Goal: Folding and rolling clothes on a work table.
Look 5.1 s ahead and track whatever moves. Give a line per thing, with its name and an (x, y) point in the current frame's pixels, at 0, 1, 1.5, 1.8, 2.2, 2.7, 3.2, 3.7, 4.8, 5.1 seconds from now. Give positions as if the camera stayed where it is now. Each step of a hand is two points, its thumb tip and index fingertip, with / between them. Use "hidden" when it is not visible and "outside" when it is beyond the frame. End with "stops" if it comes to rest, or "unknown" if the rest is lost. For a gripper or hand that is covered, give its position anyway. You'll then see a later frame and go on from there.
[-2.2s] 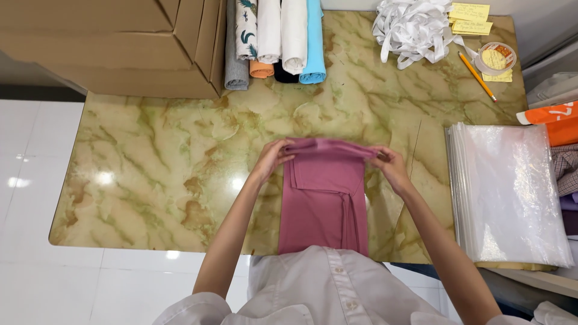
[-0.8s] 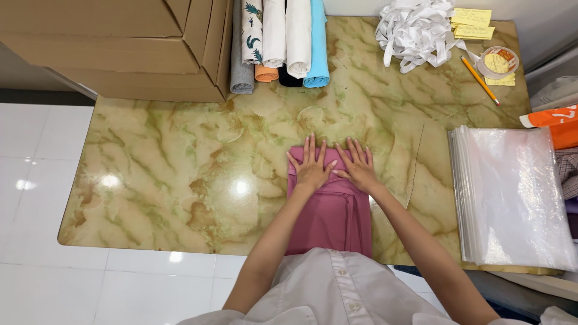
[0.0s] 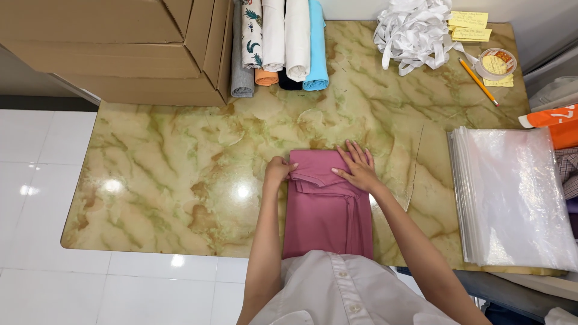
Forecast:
left hand: (296, 166)/(289, 169) (300, 167)/(306, 152) (297, 172)/(304, 167) (301, 172)/(301, 162) (295, 176)/(302, 159) (303, 155)/(312, 142) (304, 157)/(304, 157) (310, 164)/(308, 146) (311, 158)/(316, 153) (325, 161)/(325, 147)
right hand: (332, 169)/(335, 146) (360, 163)/(357, 156) (355, 177)/(356, 171) (357, 173)/(357, 158) (350, 177)/(348, 161) (358, 157)/(358, 148) (355, 167)/(357, 161) (352, 169)/(356, 159) (349, 172)/(352, 155) (344, 165)/(341, 152)

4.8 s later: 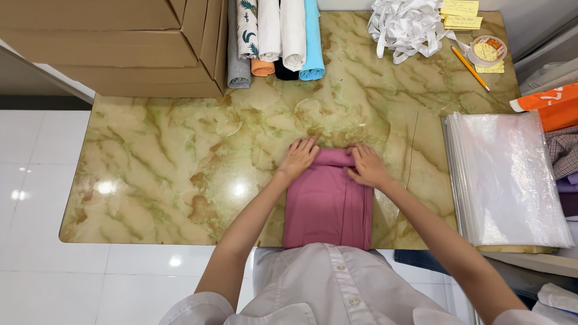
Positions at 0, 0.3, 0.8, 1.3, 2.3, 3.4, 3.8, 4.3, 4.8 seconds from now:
pink T-shirt: (329, 196) (326, 196) (327, 195) (330, 192) (330, 191) (327, 196) (327, 187) (333, 180) (331, 173)
left hand: (309, 156)/(314, 151) (322, 159)/(323, 145) (318, 162)/(319, 140) (317, 155)/(320, 134) (322, 160)/(317, 143) (301, 167)/(306, 149) (303, 151)/(310, 138) (326, 178)/(332, 162) (325, 183)/(331, 169)
right hand: (346, 170)/(349, 153) (341, 163)/(338, 150) (343, 165)/(343, 145) (345, 151)/(340, 135) (341, 155)/(338, 144) (346, 173)/(342, 153) (342, 165)/(342, 144) (344, 160)/(339, 142) (336, 147)/(335, 134)

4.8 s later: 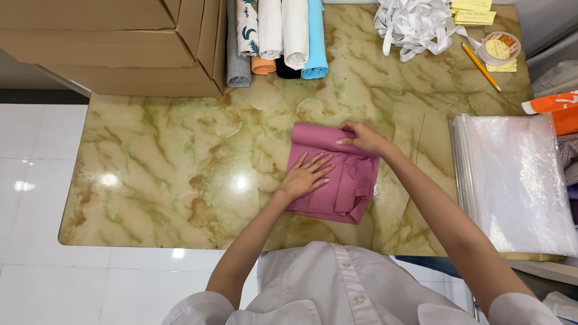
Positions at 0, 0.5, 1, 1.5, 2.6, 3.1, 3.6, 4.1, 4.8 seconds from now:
pink T-shirt: (335, 171) (337, 170) (336, 169) (333, 161) (332, 158) (332, 154) (337, 147) (335, 150) (333, 150)
left hand: (328, 181)/(335, 167) (322, 181)/(324, 158) (326, 154)/(328, 135) (310, 149)/(289, 123) (313, 154)/(321, 133) (312, 159)/(322, 138) (325, 176)/(328, 161) (323, 163)/(319, 161) (311, 163)/(314, 152)
right hand: (341, 144)/(339, 130) (336, 150)/(335, 137) (333, 159)/(337, 143) (343, 154)/(342, 134) (338, 163)/(338, 137) (338, 166)/(336, 140) (338, 157)/(339, 143) (337, 162)/(336, 143) (335, 160)/(334, 143)

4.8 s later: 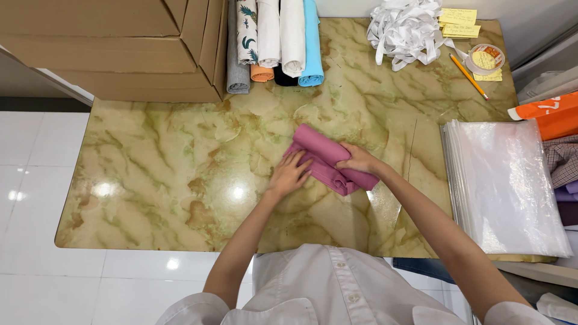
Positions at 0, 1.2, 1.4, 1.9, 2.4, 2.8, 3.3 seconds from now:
pink T-shirt: (331, 159) (327, 165) (327, 165) (326, 161) (315, 110) (295, 26) (286, 10)
left hand: (310, 172)/(313, 161) (325, 180)/(322, 148) (321, 175)/(316, 151) (310, 188)/(301, 169) (291, 143)/(284, 125) (294, 62)/(279, 56) (289, 30)/(278, 46)
right hand: (334, 169)/(332, 152) (328, 182)/(323, 155) (334, 182)/(333, 153) (345, 168)/(344, 134) (336, 141)/(361, 111) (335, 140)/(352, 111) (334, 138)/(351, 109)

